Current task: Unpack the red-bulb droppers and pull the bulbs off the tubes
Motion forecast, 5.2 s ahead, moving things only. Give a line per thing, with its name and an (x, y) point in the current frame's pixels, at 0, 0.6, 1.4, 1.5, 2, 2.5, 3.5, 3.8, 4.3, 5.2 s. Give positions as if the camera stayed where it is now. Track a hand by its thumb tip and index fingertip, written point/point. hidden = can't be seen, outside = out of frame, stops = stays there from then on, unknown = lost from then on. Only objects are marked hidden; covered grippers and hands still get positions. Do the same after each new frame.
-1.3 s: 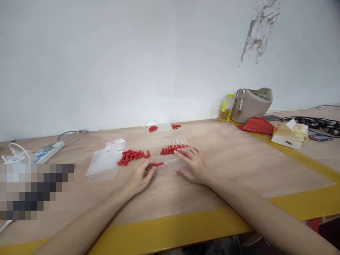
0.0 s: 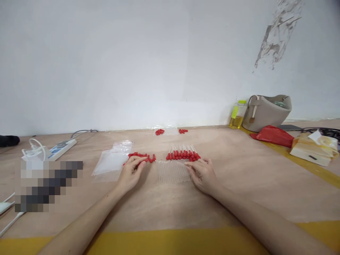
clear dropper tube: (182, 163) (172, 172) hidden hidden hidden hidden hidden hidden hidden hidden
red rubber bulb: hidden hidden hidden hidden hidden hidden (164, 181) (163, 186) (132, 163) (131, 167)
clear dropper tube: hidden hidden hidden hidden hidden hidden (173, 182) (172, 186) (181, 166) (169, 173)
left hand: (143, 162)/(147, 159) (151, 154)/(149, 155) (160, 178)/(162, 162) (159, 180)/(161, 162) (164, 161)/(162, 159) (165, 152)/(162, 157) (165, 183)/(160, 185) (158, 184)/(154, 186) (135, 165)/(137, 163) (139, 167)/(134, 166)
right hand: (191, 168)/(187, 167) (172, 168)/(172, 172) (163, 181)/(170, 179) (162, 182)/(169, 179) (175, 169)/(177, 169) (189, 166)/(188, 169) (175, 182)/(174, 183) (181, 182)/(179, 185) (186, 169)/(181, 168) (163, 182)/(169, 172)

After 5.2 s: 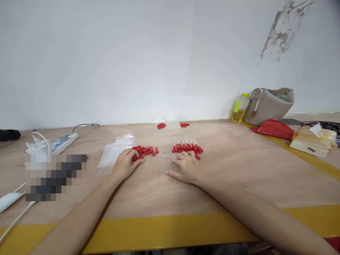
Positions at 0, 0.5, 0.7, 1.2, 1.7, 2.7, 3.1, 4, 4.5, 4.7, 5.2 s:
red rubber bulb: hidden hidden hidden (176, 149) (163, 164) (165, 175) (131, 150) (136, 174) (151, 172) (149, 171) (131, 154)
clear dropper tube: hidden hidden hidden (178, 142) (176, 160) (175, 175) (182, 157) (172, 163) hidden hidden hidden
left hand: (142, 159)/(138, 158) (154, 158)/(153, 158) (174, 152)/(169, 152) (181, 146)/(174, 148) (161, 166)/(161, 164) (161, 173)/(162, 176) (131, 152)/(134, 149) (131, 173)/(127, 166) (152, 174)/(150, 168) (155, 175)/(152, 175) (137, 155)/(132, 151)
right hand: (167, 173)/(172, 164) (191, 154)/(191, 157) (200, 155)/(200, 160) (202, 155)/(201, 159) (187, 166)/(184, 154) (183, 173)/(183, 176) (188, 161)/(182, 157) (171, 167)/(173, 164) (174, 160)/(175, 156) (184, 155)/(184, 156) (194, 155)/(193, 157)

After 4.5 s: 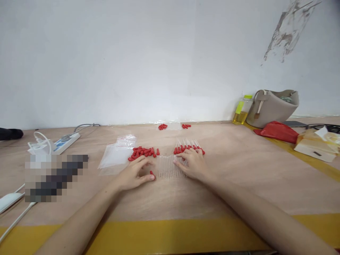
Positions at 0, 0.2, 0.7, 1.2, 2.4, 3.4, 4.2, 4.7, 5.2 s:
red rubber bulb: (152, 174) (150, 172) (132, 155) hidden hidden hidden hidden hidden hidden
red rubber bulb: hidden hidden hidden (176, 152) (176, 143) (168, 181) (134, 157) (137, 158) hidden
clear dropper tube: hidden hidden hidden (177, 144) (180, 133) (178, 181) (193, 157) (183, 166) hidden
left hand: (153, 176)/(151, 170) (156, 177)/(153, 177) (138, 156)/(133, 152) (129, 148)/(126, 148) (179, 140)/(177, 144) (169, 184)/(167, 183) (138, 157)/(139, 156) (143, 158)/(143, 155) (173, 180)/(172, 161)
right hand: (175, 162)/(176, 158) (185, 157)/(185, 158) (196, 157)/(194, 159) (198, 157)/(196, 158) (199, 156)/(196, 152) (182, 181)/(185, 185) (197, 158)/(193, 158) (185, 161)/(182, 158) (187, 153)/(187, 154)

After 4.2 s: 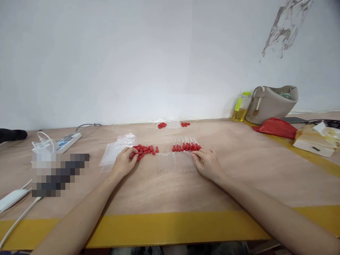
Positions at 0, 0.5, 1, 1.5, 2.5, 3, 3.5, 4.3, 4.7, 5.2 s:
clear dropper tube: (190, 154) (181, 163) hidden hidden hidden hidden hidden hidden hidden hidden
red rubber bulb: hidden hidden (173, 149) (170, 147) (166, 144) (161, 169) (163, 174) (142, 158) hidden hidden
clear dropper tube: hidden hidden (175, 141) (175, 140) (174, 136) (172, 169) (173, 174) (184, 160) hidden hidden
red rubber bulb: hidden hidden hidden hidden (173, 146) (173, 146) (173, 146) (173, 146) (173, 146) (165, 151)
left hand: (137, 155)/(138, 154) (141, 155)/(142, 153) (171, 176)/(170, 158) (176, 170)/(178, 153) (167, 145)/(165, 147) (163, 170)/(162, 169) (154, 171)/(158, 174) (146, 159)/(145, 157) (159, 158)/(157, 156) (174, 145)/(170, 148)
right hand: (194, 154)/(191, 155) (183, 158)/(180, 155) (184, 150)/(185, 151) (200, 148)/(199, 150) (187, 157)/(186, 149) (174, 172)/(171, 170) (181, 171)/(181, 175) (185, 159)/(185, 159) (184, 159)/(186, 157) (195, 154)/(194, 158)

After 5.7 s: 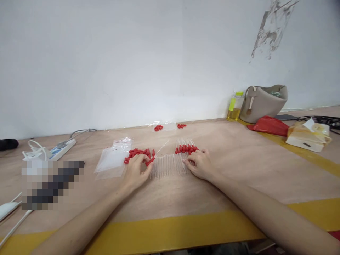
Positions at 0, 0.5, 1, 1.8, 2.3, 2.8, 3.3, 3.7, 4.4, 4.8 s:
red rubber bulb: (150, 161) (160, 171) (163, 178) (137, 161) (138, 163) hidden hidden hidden hidden hidden
clear dropper tube: (160, 150) (170, 171) (171, 177) (187, 154) (185, 164) hidden hidden hidden hidden hidden
red rubber bulb: hidden hidden hidden (176, 151) (176, 151) (176, 151) (177, 146) (167, 144) (162, 174) (162, 177)
clear dropper tube: hidden hidden hidden (177, 144) (177, 144) (177, 144) (179, 140) (174, 137) (171, 173) (171, 177)
left hand: (152, 162)/(149, 164) (161, 173)/(161, 172) (162, 178)/(162, 180) (138, 163)/(142, 160) (142, 163)/(143, 161) (174, 153)/(172, 152) (183, 152)/(182, 148) (168, 147)/(168, 145) (163, 178)/(166, 172) (162, 177)/(164, 180)
right hand: (185, 159)/(188, 164) (173, 173)/(170, 168) (175, 177)/(175, 179) (193, 156)/(191, 156) (186, 160)/(189, 164) (183, 163)/(186, 161) (191, 155)/(193, 160) (192, 154)/(190, 153) (173, 174)/(171, 174) (174, 177)/(173, 179)

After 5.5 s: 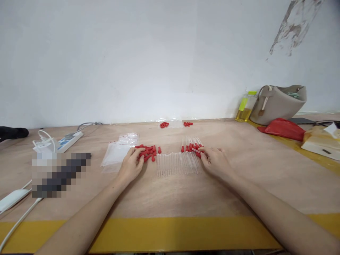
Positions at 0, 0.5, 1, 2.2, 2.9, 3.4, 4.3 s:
clear dropper tube: (196, 151) (195, 163) hidden hidden hidden hidden hidden
red rubber bulb: (183, 149) (183, 149) (183, 149) (170, 154) (168, 176) (167, 177) (135, 153)
clear dropper tube: (183, 142) (183, 142) (183, 142) (182, 147) (179, 176) (177, 178) (188, 157)
left hand: (142, 156)/(146, 151) (146, 157)/(147, 155) (162, 159)/(164, 156) (169, 157)/(169, 156) (169, 178)/(171, 177) (161, 176)/(164, 175) (142, 153)/(140, 152)
right hand: (204, 154)/(198, 152) (197, 159)/(195, 158) (196, 180)/(191, 157) (194, 158)/(195, 145) (181, 176)/(181, 177) (185, 176)/(186, 178) (189, 156)/(186, 156)

